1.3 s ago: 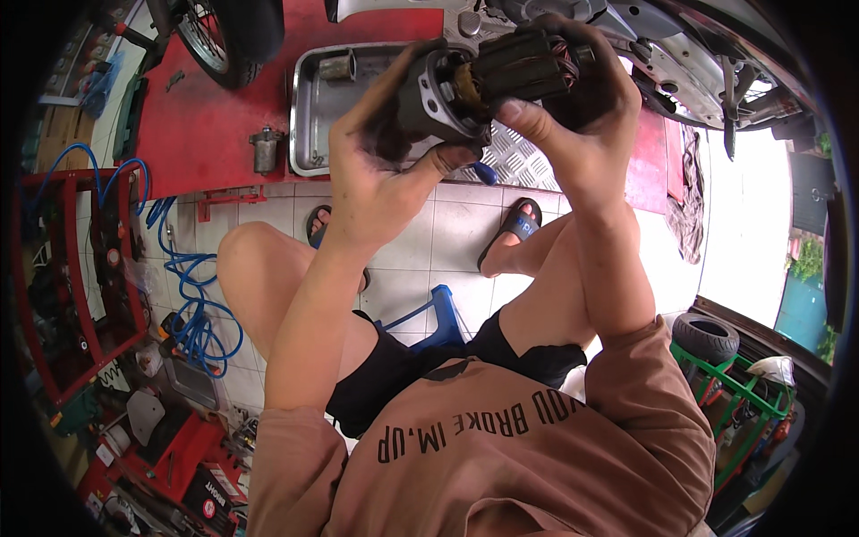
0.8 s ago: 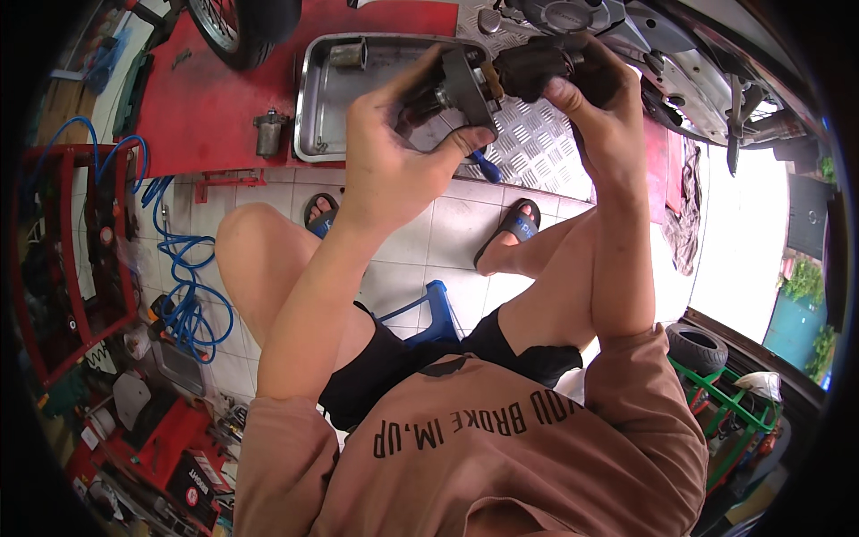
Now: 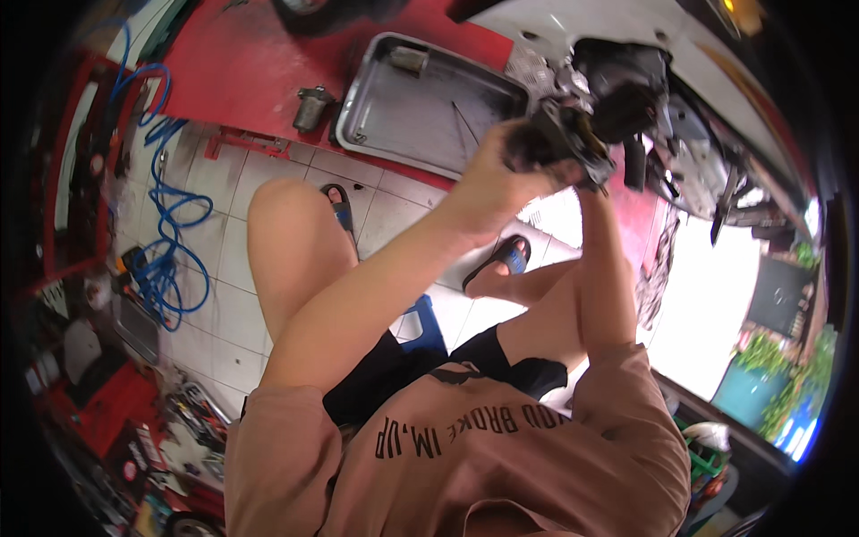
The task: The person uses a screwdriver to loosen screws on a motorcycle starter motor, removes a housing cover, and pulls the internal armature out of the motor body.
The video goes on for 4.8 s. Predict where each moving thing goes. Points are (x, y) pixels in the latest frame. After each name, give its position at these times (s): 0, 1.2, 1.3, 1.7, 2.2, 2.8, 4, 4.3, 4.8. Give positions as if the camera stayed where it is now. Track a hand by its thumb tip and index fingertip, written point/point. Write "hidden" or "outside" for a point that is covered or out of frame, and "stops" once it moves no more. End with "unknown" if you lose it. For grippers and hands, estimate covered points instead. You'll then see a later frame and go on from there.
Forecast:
starter motor armature with end bracket: (580, 128) (558, 90) (568, 107) (573, 146) (566, 159) (562, 163) (535, 120) (546, 135) (558, 152)
cylindrical metal motor housing: (408, 59) (579, 145) (597, 159) (620, 157) (627, 174) (620, 166) (660, 169) stops
left hand: (575, 176)/(571, 130) (565, 148)/(560, 104) (563, 156)/(559, 114) (557, 164)/(564, 144) (554, 176)/(554, 150) (549, 178)/(544, 148) (515, 146)/(524, 119) (522, 169)/(526, 122) (519, 189)/(524, 129)
right hand: (567, 107)/(557, 102) (542, 104)/(530, 85) (606, 121)/(591, 101) (656, 159)/(627, 133) (662, 159)/(634, 136) (650, 169)/(630, 136) (647, 192)/(678, 149) (677, 215)/(663, 150) (671, 217)/(654, 157)

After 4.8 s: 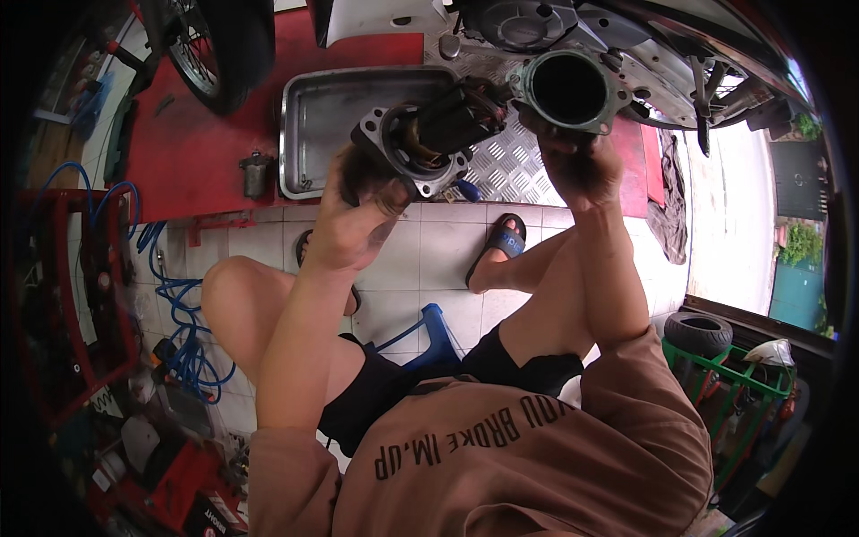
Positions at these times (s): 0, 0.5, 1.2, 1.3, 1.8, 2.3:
starter motor armature with end bracket: (427, 134) (420, 131) (425, 132) (426, 135) (431, 139) (441, 145)
cylindrical metal motor housing: (568, 93) (563, 90) (548, 104) (541, 108) (532, 114) (512, 126)
left hand: (392, 194)/(384, 129) (391, 175)/(395, 127) (419, 166)/(415, 130) (422, 168)/(415, 133) (432, 172)/(425, 135) (446, 176)/(435, 141)
right hand: (608, 142)/(562, 80) (603, 93)/(565, 68) (588, 87)/(562, 77) (583, 83)/(564, 74) (559, 87)/(542, 84) (523, 100)/(518, 94)

